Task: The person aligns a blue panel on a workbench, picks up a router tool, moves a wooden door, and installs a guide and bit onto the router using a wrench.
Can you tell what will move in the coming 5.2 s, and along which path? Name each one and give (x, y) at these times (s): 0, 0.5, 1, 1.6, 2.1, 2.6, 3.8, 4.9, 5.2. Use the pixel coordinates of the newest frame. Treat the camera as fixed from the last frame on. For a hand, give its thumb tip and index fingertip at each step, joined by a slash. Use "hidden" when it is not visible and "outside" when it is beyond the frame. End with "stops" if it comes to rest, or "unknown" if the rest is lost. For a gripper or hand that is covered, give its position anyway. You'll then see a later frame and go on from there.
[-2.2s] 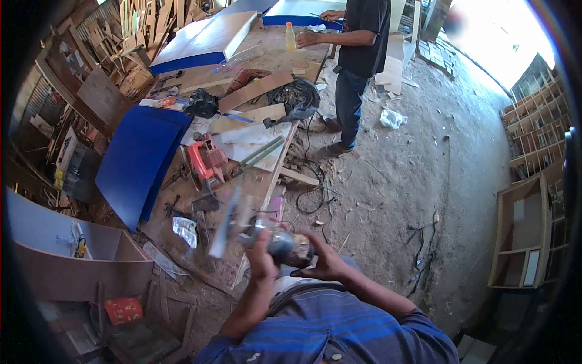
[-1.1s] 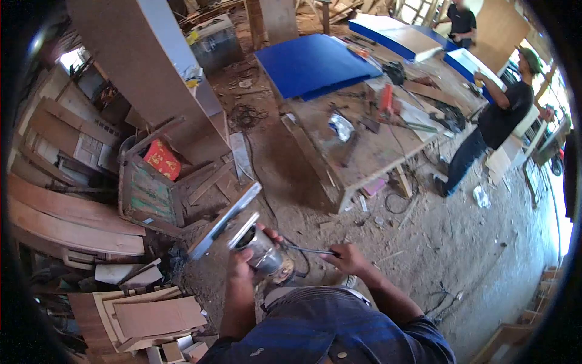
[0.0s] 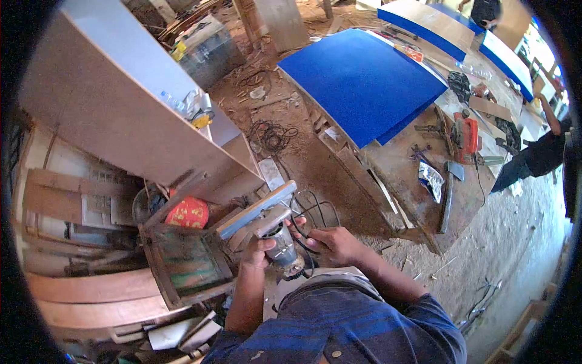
handheld trim router with guide fence and cord: (278, 240) (249, 150) (220, 97) (232, 40) (239, 47) (240, 36) (282, 10) (254, 13) (249, 7)
left hand: (274, 245)/(289, 221) (228, 123)/(246, 112) (205, 70)/(219, 66) (229, 33)/(235, 35) (242, 43)/(243, 47) (242, 34)/(246, 36) (284, 16)/(297, 16) (260, 18)/(262, 21) (252, 6)/(255, 9)
right hand: (311, 245)/(316, 242) (337, 215)/(344, 221) (334, 179)/(336, 194) (305, 52)/(308, 55) (295, 45)/(296, 48) (295, 44)/(297, 46) (292, 55)/(311, 61) outside outside

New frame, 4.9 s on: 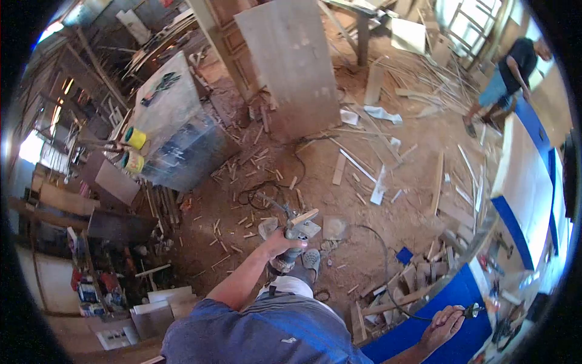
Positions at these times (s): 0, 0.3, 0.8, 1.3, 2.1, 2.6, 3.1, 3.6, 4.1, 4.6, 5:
handheld trim router with guide fence and cord: (291, 246) (270, 221) (220, 192) (180, 128) (177, 109) (178, 122) (170, 122) (170, 122) (181, 125) (179, 104) (174, 103)
white three-socket power strip: hidden hidden hidden hidden hidden (251, 112) (244, 111) (247, 114) (227, 93) (182, 64) (168, 59)
left hand: (304, 245)/(304, 234) (279, 215)/(283, 202) (218, 181)/(222, 171) (183, 120)/(183, 124) (181, 102)/(177, 110) (188, 123)/(179, 129) (188, 126)/(179, 132) (187, 126)/(178, 132) (186, 123)/(176, 128) (183, 101)/(177, 107) (177, 99)/(178, 104)
right hand: (459, 312)/(455, 308) (445, 236)/(438, 230) (343, 125)/(343, 136) (229, 86)/(236, 88) (232, 82)/(236, 83) (252, 107)/(255, 107) (245, 110)/(248, 110) (246, 113)/(248, 113) (227, 93)/(230, 95) (184, 61)/(187, 62) (170, 58)/(173, 60)

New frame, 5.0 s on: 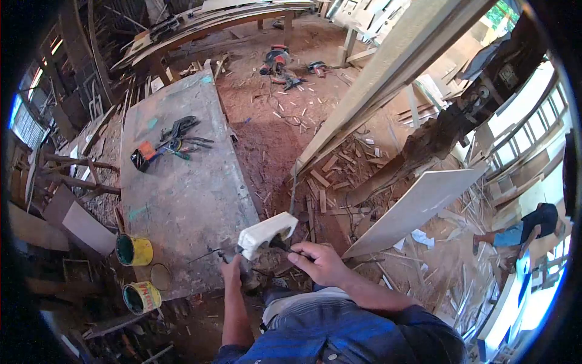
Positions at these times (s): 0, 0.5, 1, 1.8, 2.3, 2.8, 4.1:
handheld trim router with guide fence and cord: (229, 254) (304, 204) (273, 68) (299, 14) outside outside outside
white three-socket power strip: (268, 235) (306, 140) (285, 68) (317, 31) (294, 1) outside (355, 6)
left hand: (240, 255)/(237, 254) (245, 216)/(263, 191) (238, 111)/(262, 87) (275, 41)/(299, 40) (275, 11)/(295, 15) outside outside/(351, 2)
right hand: (290, 258)/(291, 251) (324, 177)/(310, 169) (303, 92)/(295, 92) (317, 61)/(310, 62) (290, 12)/(285, 18) (283, 40)/(282, 39) (346, 66)/(349, 68)

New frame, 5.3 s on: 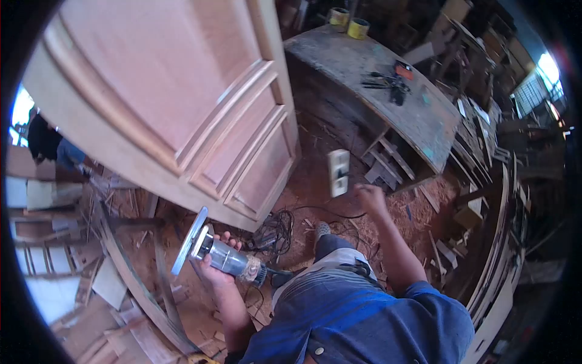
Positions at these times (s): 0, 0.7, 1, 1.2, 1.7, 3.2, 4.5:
handheld trim router with guide fence and cord: (226, 258) (426, 97) (434, 107) (435, 108) (423, 103) stops
white three-socket power strip: (338, 173) (447, 123) (444, 118) (442, 119) (436, 91) hidden hidden
wooden panel door: (186, 100) (186, 100) (186, 100) (186, 100) (186, 100) (256, 52) (219, 23)
left hand: (206, 257)/(217, 236) (420, 106)/(414, 105) (431, 122)/(422, 115) (436, 123)/(426, 116) (296, 102)/(292, 100) (154, 42)/(117, 90) unknown
right hand: (357, 188)/(356, 192) (445, 132)/(441, 136) (435, 127)/(434, 134) (435, 129)/(440, 134) (370, 60)/(371, 56) outside (349, 5)/(340, 12)

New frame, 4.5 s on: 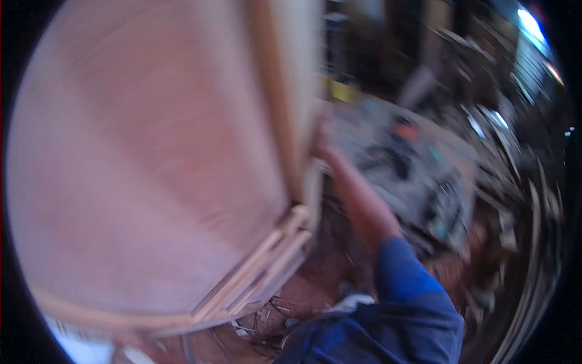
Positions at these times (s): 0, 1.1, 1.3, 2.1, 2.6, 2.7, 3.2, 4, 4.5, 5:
wooden panel door: (177, 164) (199, 223) (197, 228) (167, 210) (143, 144) (134, 152) (131, 122) (126, 139) (137, 158) (145, 166)
right hand: (308, 111)/(303, 116) (285, 95)/(283, 96) (287, 94)/(285, 93) (286, 101)/(298, 86) (302, 99)/(297, 101) (303, 103)/(296, 104) (321, 81)/(307, 83) (245, 79)/(243, 95) (233, 84)/(233, 97) (246, 115)/(251, 112)

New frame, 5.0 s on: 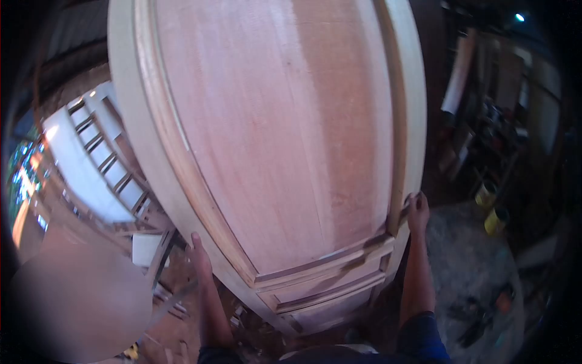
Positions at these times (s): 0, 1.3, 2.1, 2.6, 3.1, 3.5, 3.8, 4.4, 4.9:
handheld trim router with guide fence and cord: outside outside outside hidden outside hidden hidden (63, 311) (74, 289)
white three-socket power strip: hidden hidden hidden outside outside (99, 363) hidden (67, 300) (81, 282)
wooden panel door: (291, 164) (314, 235) stops
left hand: (193, 233)/(190, 232) outside outside unknown

